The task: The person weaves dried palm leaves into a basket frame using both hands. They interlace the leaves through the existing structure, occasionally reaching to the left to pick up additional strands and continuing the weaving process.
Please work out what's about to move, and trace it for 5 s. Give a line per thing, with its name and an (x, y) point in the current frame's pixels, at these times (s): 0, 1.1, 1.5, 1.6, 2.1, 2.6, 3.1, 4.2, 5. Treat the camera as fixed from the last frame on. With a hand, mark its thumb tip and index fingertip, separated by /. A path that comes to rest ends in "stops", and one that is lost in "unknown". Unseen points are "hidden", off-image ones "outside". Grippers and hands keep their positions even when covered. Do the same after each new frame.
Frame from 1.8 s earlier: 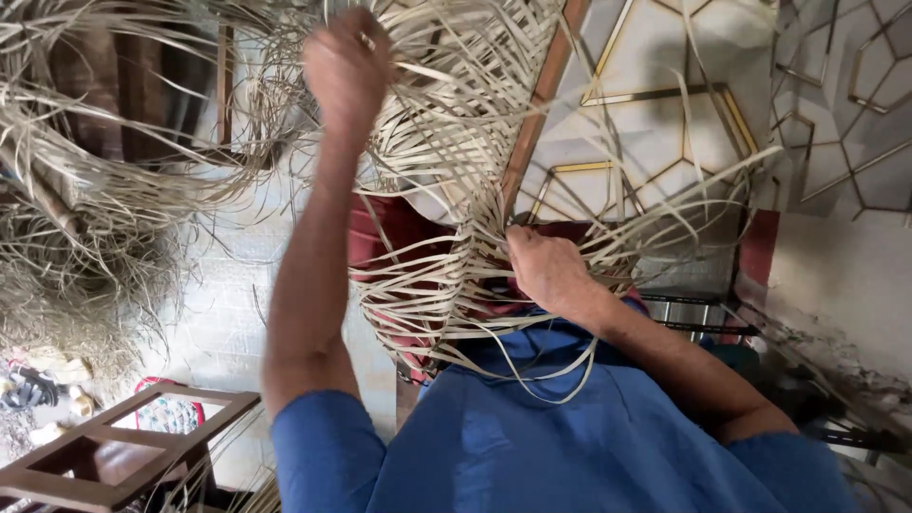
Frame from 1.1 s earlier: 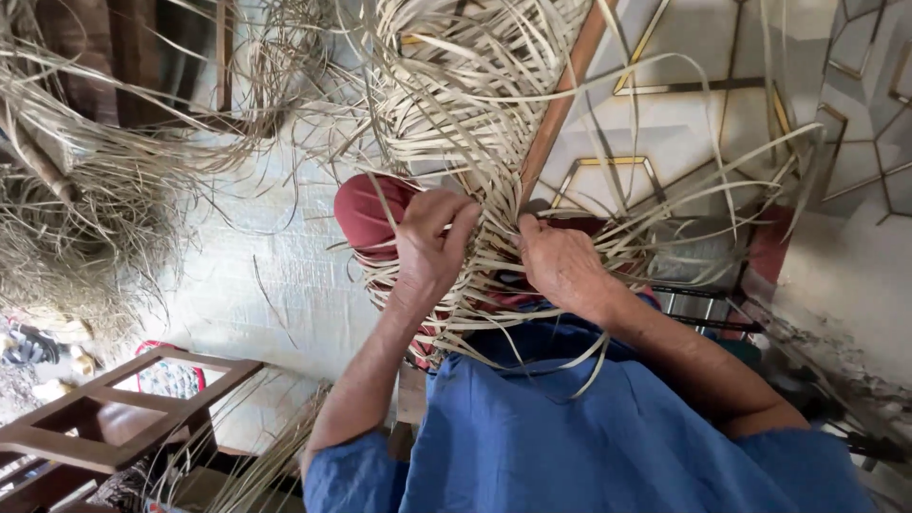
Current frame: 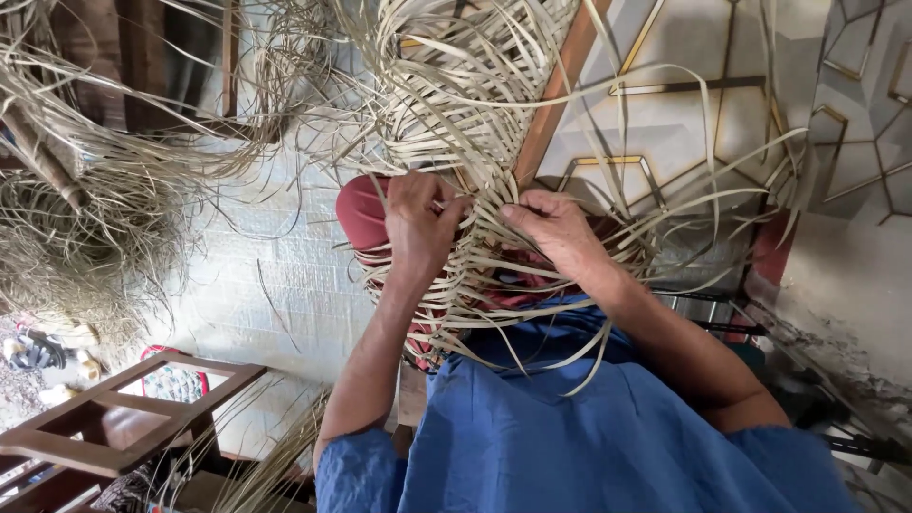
left hand: (461, 194)/(452, 198) (520, 188)/(473, 195) (517, 183)/(479, 167) (512, 183)/(468, 160) (518, 192)/(487, 175) (519, 183)/(500, 165) (502, 179)/(475, 188) (46, 439)/(64, 417) (498, 188)/(487, 197)
right hand: (502, 208)/(516, 214) (534, 161)/(527, 150) (515, 173)/(501, 157) (514, 176)/(501, 164) (509, 174)/(497, 159) (511, 176)/(502, 164) (501, 194)/(516, 173) (498, 202)/(499, 174) (513, 192)/(523, 192)

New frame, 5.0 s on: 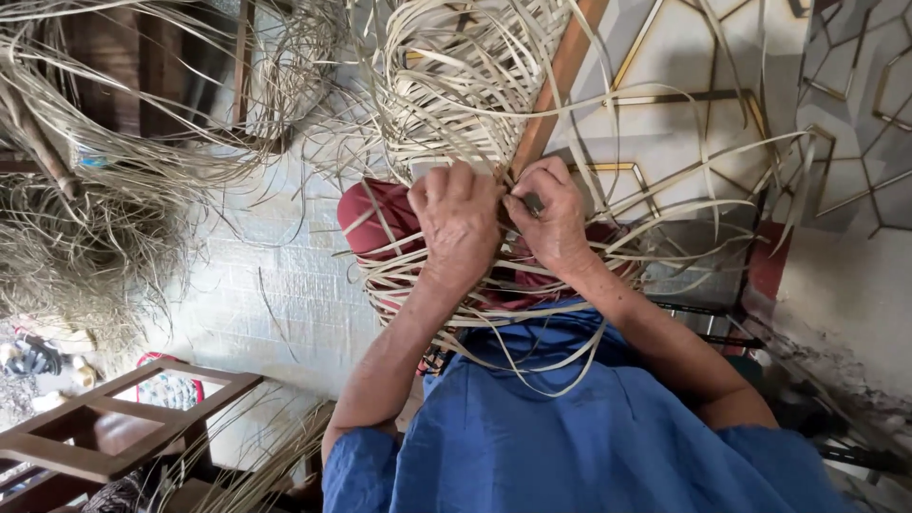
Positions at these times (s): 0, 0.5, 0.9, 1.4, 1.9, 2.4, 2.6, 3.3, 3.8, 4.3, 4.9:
left hand: (495, 189)/(484, 198) (476, 197)/(471, 208) (472, 190)/(471, 201) (469, 191)/(470, 198) (487, 192)/(480, 204) (485, 192)/(481, 198) (484, 195)/(482, 198) (486, 191)/(477, 204) (498, 183)/(486, 200) stops
right hand: (510, 193)/(518, 193) (501, 195)/(514, 194) (483, 173)/(478, 177) (498, 213)/(497, 211) (494, 216)/(489, 217) (502, 208)/(507, 207) (512, 187)/(495, 180) (486, 156)/(486, 156) (506, 222)/(510, 213) (515, 211)/(524, 211) (515, 147)/(521, 163)

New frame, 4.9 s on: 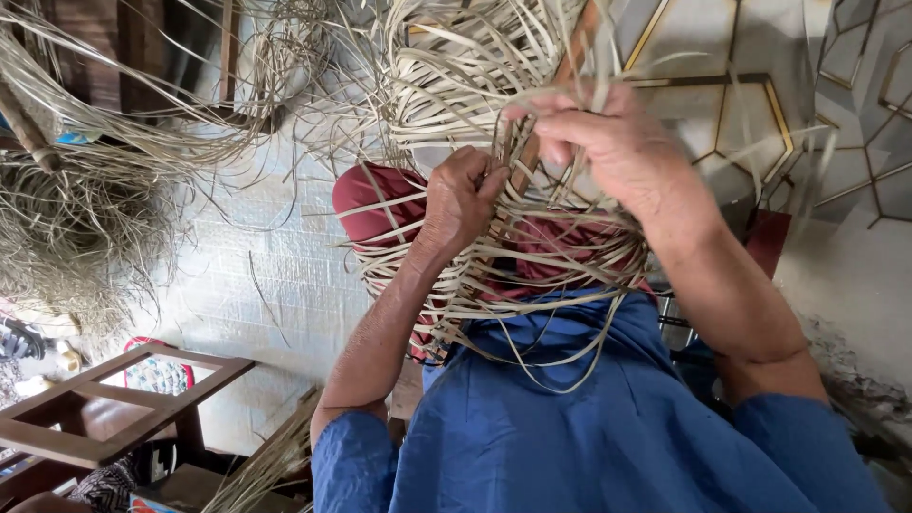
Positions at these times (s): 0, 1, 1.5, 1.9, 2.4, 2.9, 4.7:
left hand: (503, 171)/(488, 188) (500, 160)/(501, 173) (514, 155)/(509, 168) (512, 157)/(507, 166) (505, 160)/(504, 166) (509, 150)/(510, 164) (521, 150)/(495, 171)
right hand: (534, 129)/(541, 147) (524, 169)/(530, 165) (550, 159)/(558, 166) (544, 173)/(542, 173) (529, 129)/(519, 111) (516, 145)/(523, 123) unknown

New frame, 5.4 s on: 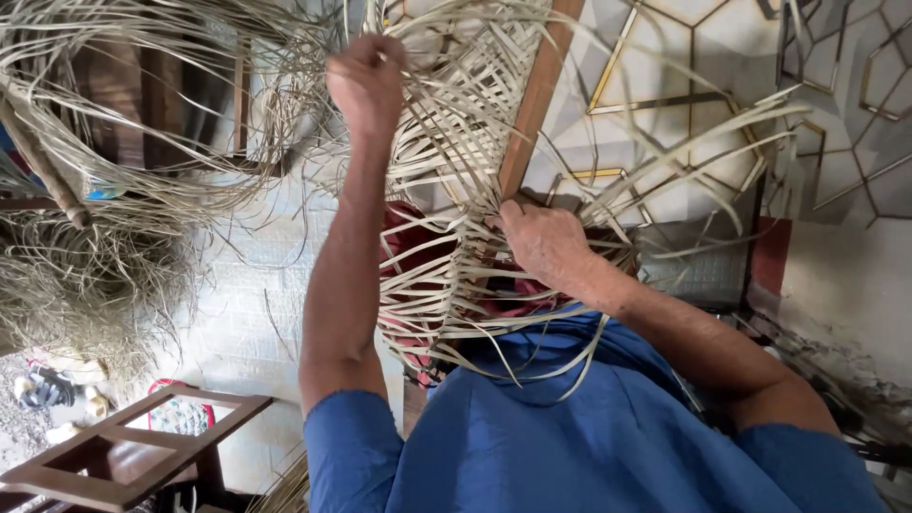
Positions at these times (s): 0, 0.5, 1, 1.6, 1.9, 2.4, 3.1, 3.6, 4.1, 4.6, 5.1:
woven palm-leaf basket with loose strands: (459, 174) (447, 180) (447, 181) (450, 181) (452, 182) stops
left hand: (387, 53)/(404, 50) (469, 194)/(457, 205) (477, 201)/(457, 174) (483, 212)/(483, 194) (483, 206)/(483, 177) (490, 216)/(491, 185) (466, 217)/(482, 176) (497, 232)/(487, 197) (506, 183)/(488, 175) (233, 445)/(188, 403) (160, 288)/(111, 326)
right hand: (492, 222)/(516, 227) (489, 219)/(508, 223) (496, 180)/(486, 164) (490, 178)/(496, 171) (493, 179)/(495, 172) (490, 173)/(487, 172) (486, 197)/(495, 183) (490, 198)/(483, 185) (496, 207)/(491, 201) (500, 195)/(487, 195) (497, 192)/(485, 169)

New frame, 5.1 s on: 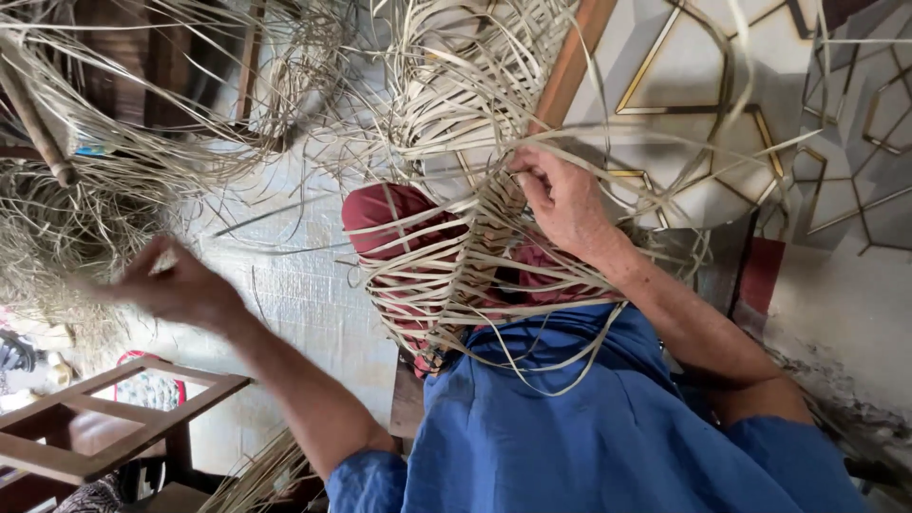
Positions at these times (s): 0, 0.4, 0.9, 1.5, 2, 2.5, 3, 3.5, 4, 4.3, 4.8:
left hand: (155, 242)/(101, 275) (449, 173)/(442, 180) (475, 179)/(453, 167) (480, 179)/(474, 192) (481, 180)/(482, 188) (495, 176)/(482, 192) (495, 177)/(486, 191) (498, 183)/(491, 188) (492, 182)/(484, 194) (493, 179)/(485, 192) (504, 171)/(491, 189)
right hand: (521, 176)/(512, 150) (523, 168)/(511, 154) (512, 206)/(512, 203) (506, 206)/(511, 199) (483, 148)/(486, 152) (503, 209)/(501, 209) (525, 206)/(524, 207) (519, 186)/(524, 182) (522, 164)/(504, 150) (493, 162)/(499, 151) (514, 200)/(521, 202)

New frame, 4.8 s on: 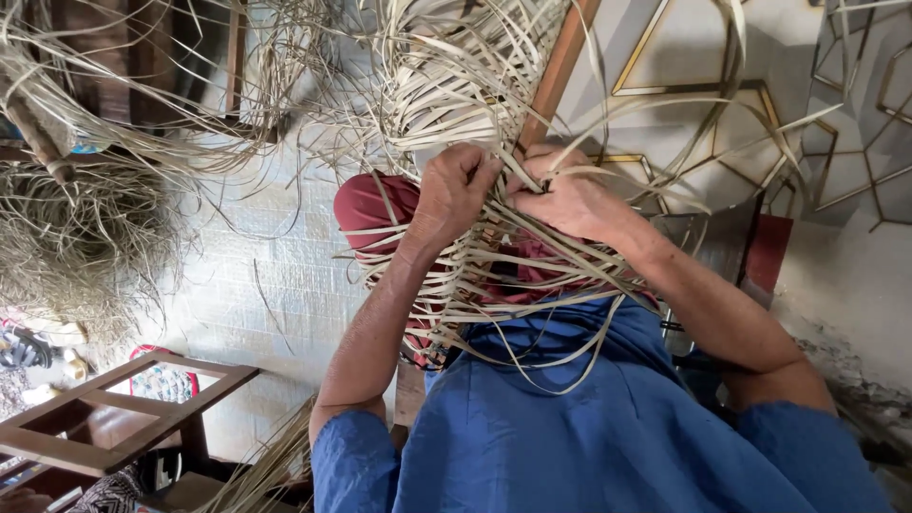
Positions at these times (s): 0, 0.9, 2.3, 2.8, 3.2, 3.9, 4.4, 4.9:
left hand: (499, 164)/(485, 183) (501, 163)/(483, 179) (508, 155)/(502, 172) (504, 158)/(501, 168) (502, 161)/(493, 177) (498, 147)/(502, 152) (506, 149)/(497, 164) (509, 145)/(498, 161)
right hand: (507, 197)/(514, 199) (513, 194)/(521, 182) (509, 200)/(525, 201) (533, 170)/(535, 165) (537, 136)/(525, 121) (505, 147)/(510, 131) (531, 179)/(531, 169) (522, 168)/(528, 152)

